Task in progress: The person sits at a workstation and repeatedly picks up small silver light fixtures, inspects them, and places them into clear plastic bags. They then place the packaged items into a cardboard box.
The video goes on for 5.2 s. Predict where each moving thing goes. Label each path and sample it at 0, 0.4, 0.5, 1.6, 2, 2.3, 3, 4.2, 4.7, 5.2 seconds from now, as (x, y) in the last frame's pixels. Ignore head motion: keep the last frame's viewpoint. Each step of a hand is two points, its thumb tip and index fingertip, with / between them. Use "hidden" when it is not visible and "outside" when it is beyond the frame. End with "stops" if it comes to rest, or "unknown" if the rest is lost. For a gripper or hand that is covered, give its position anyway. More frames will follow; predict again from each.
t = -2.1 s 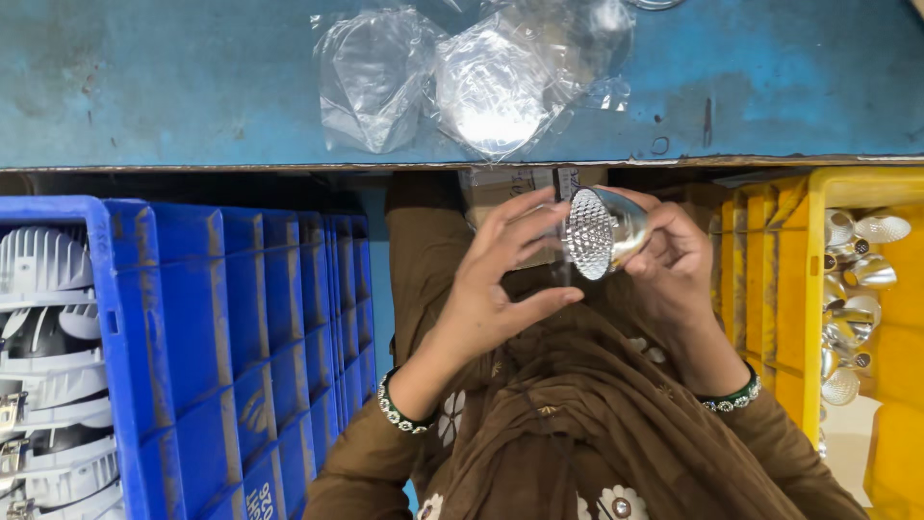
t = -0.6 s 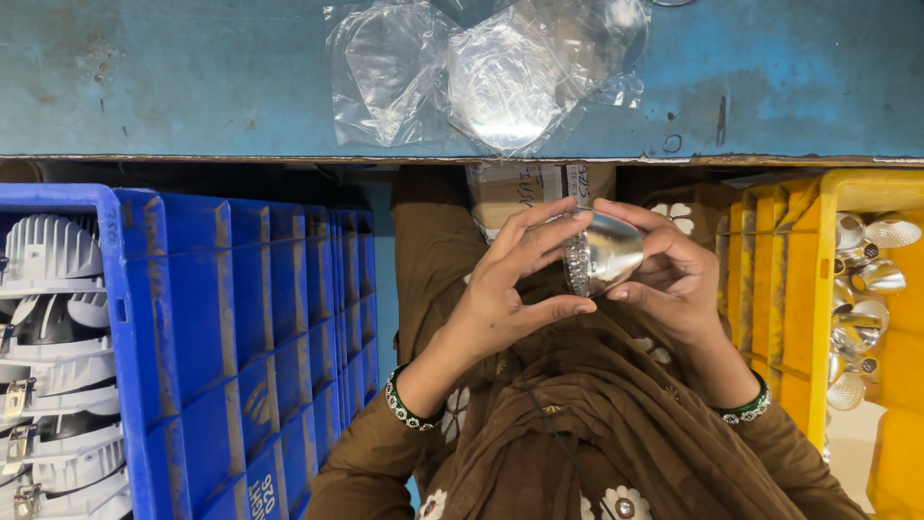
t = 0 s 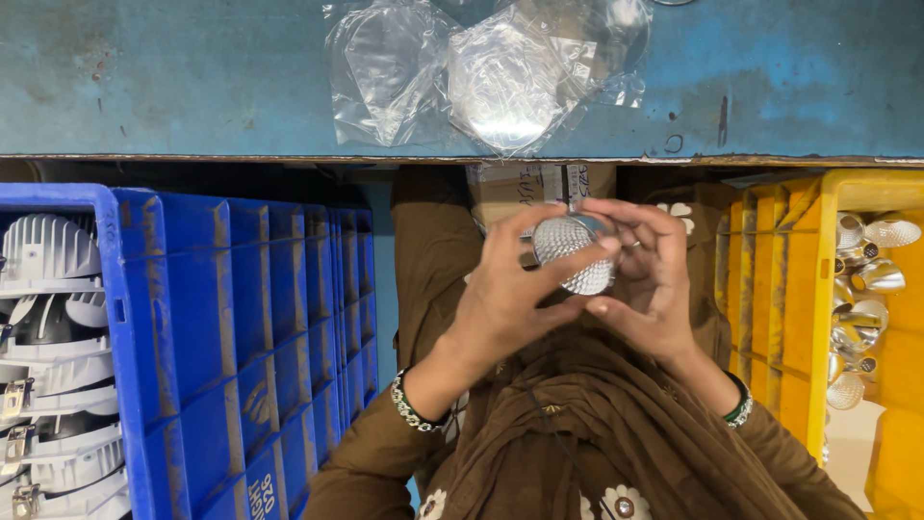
silver reflector cup: (576, 253) (591, 263) (595, 266) (605, 269) (599, 279) (602, 274) (579, 243) (578, 248) (570, 251) (581, 243)
clear round lens: (572, 257) (591, 276) (595, 279) (604, 275) (599, 286) (602, 281) (576, 246) (573, 251) (567, 254) (579, 260)
left hand: (582, 302)/(602, 249) (591, 293)/(572, 219) (590, 302)/(577, 227) (599, 292)/(591, 228) (598, 300)/(598, 241) (597, 294)/(587, 232) (584, 292)/(600, 230) (586, 295)/(598, 236) (578, 291)/(591, 238) (602, 275)/(588, 258)
right hand: (587, 299)/(627, 217) (599, 284)/(612, 240) (602, 287)/(608, 245) (644, 265)/(639, 237) (617, 281)/(612, 254) (632, 275)/(613, 232) (588, 254)/(602, 200) (625, 245)/(598, 205) (615, 249)/(588, 207) (588, 261)/(586, 219)

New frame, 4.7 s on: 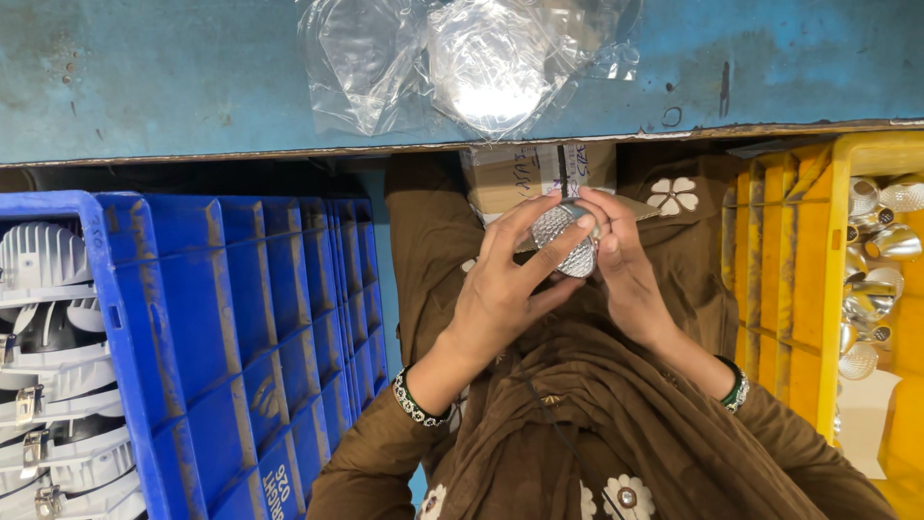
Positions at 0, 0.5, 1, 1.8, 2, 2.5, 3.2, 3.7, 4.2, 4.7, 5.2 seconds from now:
silver reflector cup: (566, 238) (576, 231) (584, 238) (581, 244) (586, 240) (589, 256) (801, 255) hidden hidden hidden hidden
clear round lens: (563, 241) (574, 249) (588, 250) (584, 264) (590, 258) (592, 275) (795, 257) hidden hidden hidden hidden
small clear plastic bag: (362, 62) (362, 62) (362, 62) (362, 62) (362, 62) (362, 62) (362, 62) (362, 62) (362, 62) (362, 62) (338, 14)
left hand: (575, 279)/(587, 225) (600, 262)/(583, 246) (583, 269)/(547, 204) (584, 275)/(561, 221) (578, 270)/(572, 228) (591, 292)/(597, 251) (621, 277)/(612, 213) (620, 289)/(625, 248) (560, 261)/(558, 228) (338, 118)/(308, 79) (332, 54)/outside
right hand: (613, 236)/(586, 192) (582, 250)/(581, 206) (643, 238)/(601, 195) (622, 259)/(617, 232) (634, 245)/(623, 224) (602, 284)/(614, 263) (814, 265)/(867, 238) (905, 286)/(908, 286) (783, 174)/(772, 174) (605, 203)/(602, 198) (594, 201)/(591, 195)

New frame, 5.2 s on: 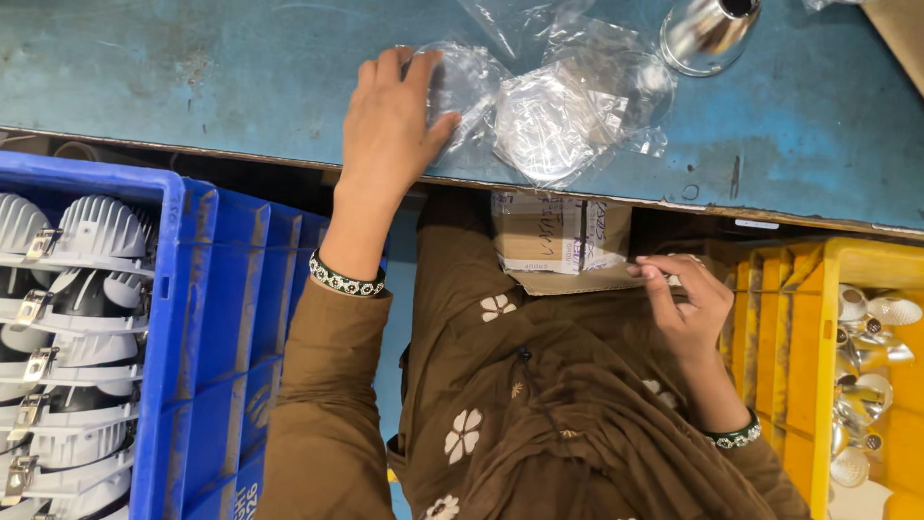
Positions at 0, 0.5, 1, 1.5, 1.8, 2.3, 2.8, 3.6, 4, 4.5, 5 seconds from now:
silver reflector cup: (707, 32) (707, 32) (727, 31) (769, 81) (793, 196) (684, 283) (690, 293) (674, 288) (666, 283) (644, 294) (639, 297)
clear round lens: hidden (448, 97) (514, 248) (603, 276) (598, 271) (626, 274) (603, 290) (610, 285) (624, 290) (618, 287) (615, 291)
small clear plastic bag: (459, 94) (469, 101) (473, 117) stops
left hand: (452, 120)/(433, 52) (460, 128)/(445, 55) (475, 257)/(527, 196) (570, 292)/(615, 240) (569, 282)/(604, 225) (620, 312)/(629, 241) (597, 299)/(579, 244) (618, 333)/(618, 258) (613, 335)/(616, 245) (620, 339)/(621, 259) (618, 345)/(614, 257)
right hand: (647, 264)/(644, 259) (651, 265)/(649, 259) (744, 58)/(787, 14) (785, 109)/(826, 90) (830, 230)/(823, 196) (724, 263)/(698, 275) (728, 272)/(701, 279) (744, 281)/(708, 278) (705, 292)/(690, 282) (666, 310)/(664, 302) (658, 323)/(655, 314)

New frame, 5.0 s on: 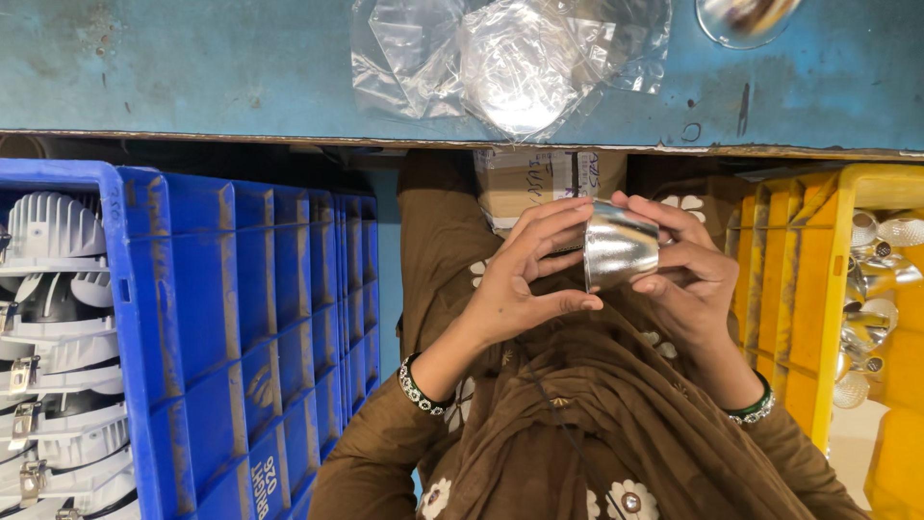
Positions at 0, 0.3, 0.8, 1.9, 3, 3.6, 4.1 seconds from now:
silver reflector cup: (619, 246) (618, 251) (610, 250) (606, 247) (592, 257) (589, 252) (598, 244)
clear round lens: (589, 248) (588, 255) (585, 253) (607, 262) (592, 275) (588, 254) (597, 246)
left hand: (593, 309)/(586, 211) (593, 312)/(590, 221) (596, 304)/(580, 214) (591, 276)/(587, 211) (600, 274)/(604, 232) (554, 243)/(564, 213) (580, 232)/(595, 214)
right hand: (637, 283)/(634, 270) (639, 287)/(635, 278) (629, 273)/(626, 267) (613, 259)/(624, 224) (609, 270)/(621, 244) (622, 260)/(601, 207) (638, 289)/(655, 224)

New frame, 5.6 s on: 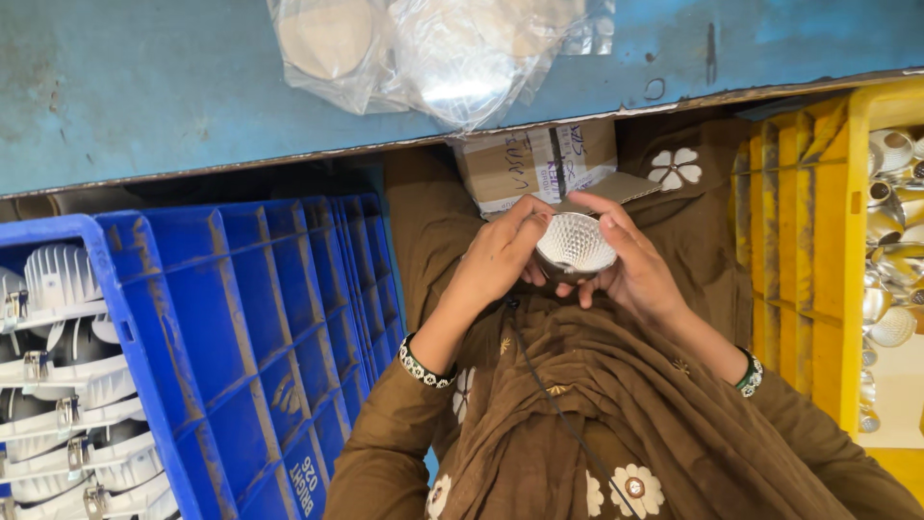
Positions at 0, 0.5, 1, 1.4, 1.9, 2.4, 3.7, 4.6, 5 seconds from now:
clear round lens: hidden hidden hidden hidden (339, 60) (291, 71) (195, 130) (217, 101) (221, 100)
small clear plastic bag: (331, 51) (331, 51) (331, 51) (361, 26) (346, 60) (303, 88) (251, 147) hidden hidden
left hand: (540, 217)/(549, 220) (532, 216)/(549, 225) (351, 87)/(351, 71) (363, 60)/outside (338, 76)/(306, 19) (291, 101)/(252, 50) (169, 90)/(146, 61) (193, 77)/(170, 62) (200, 76)/(175, 64)
right hand: (607, 224)/(572, 207) (596, 221)/(553, 224) unknown

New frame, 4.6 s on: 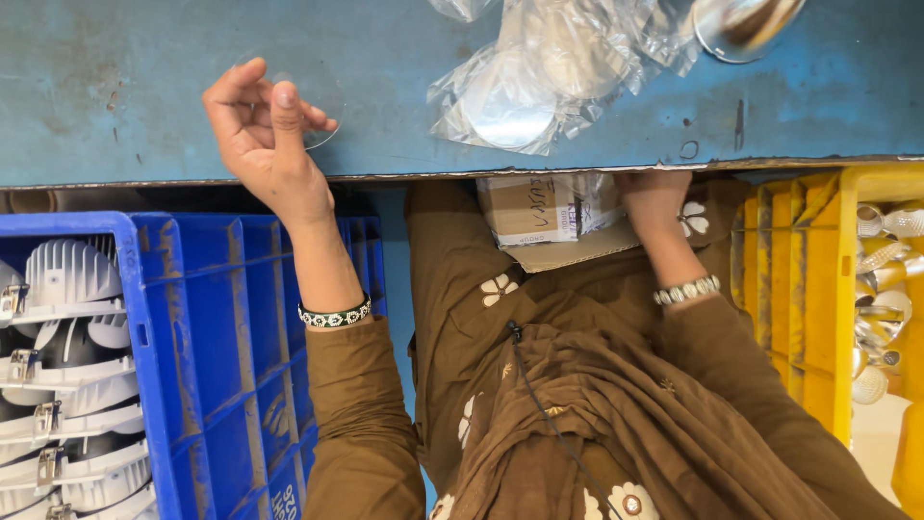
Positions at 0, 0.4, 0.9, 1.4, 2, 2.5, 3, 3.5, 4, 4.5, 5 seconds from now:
silver reflector cup: (746, 23) (746, 23) (746, 23) (746, 23) (746, 23) (738, 19) (698, 237) (643, 239) (630, 248) (620, 254) (618, 253)
clear round lens: (299, 107) (301, 107) (307, 108) (314, 106) (314, 101) (524, 268) (582, 256) (587, 268) (590, 259) (601, 259) (599, 256)
left hand: (285, 83)/(262, 67) (289, 83)/(264, 70) (295, 78)/(266, 65) (304, 71)/(275, 60) (300, 70)/(272, 57) (528, 245)/(525, 224) (559, 243)/(566, 223) (579, 272)/(577, 242) (610, 305)/(596, 234) (624, 312)/(607, 234) (625, 310)/(606, 231)
right hand: (621, 159)/(646, 134) (649, 130)/(665, 113) (563, 165)/(562, 151) (541, 156)/(541, 153) (622, 229)/(628, 193) (753, 28)/(786, 9) (737, 222)/(720, 233) (671, 230)/(656, 236) (665, 259)/(659, 256) (653, 253)/(645, 263) (650, 251)/(641, 263)

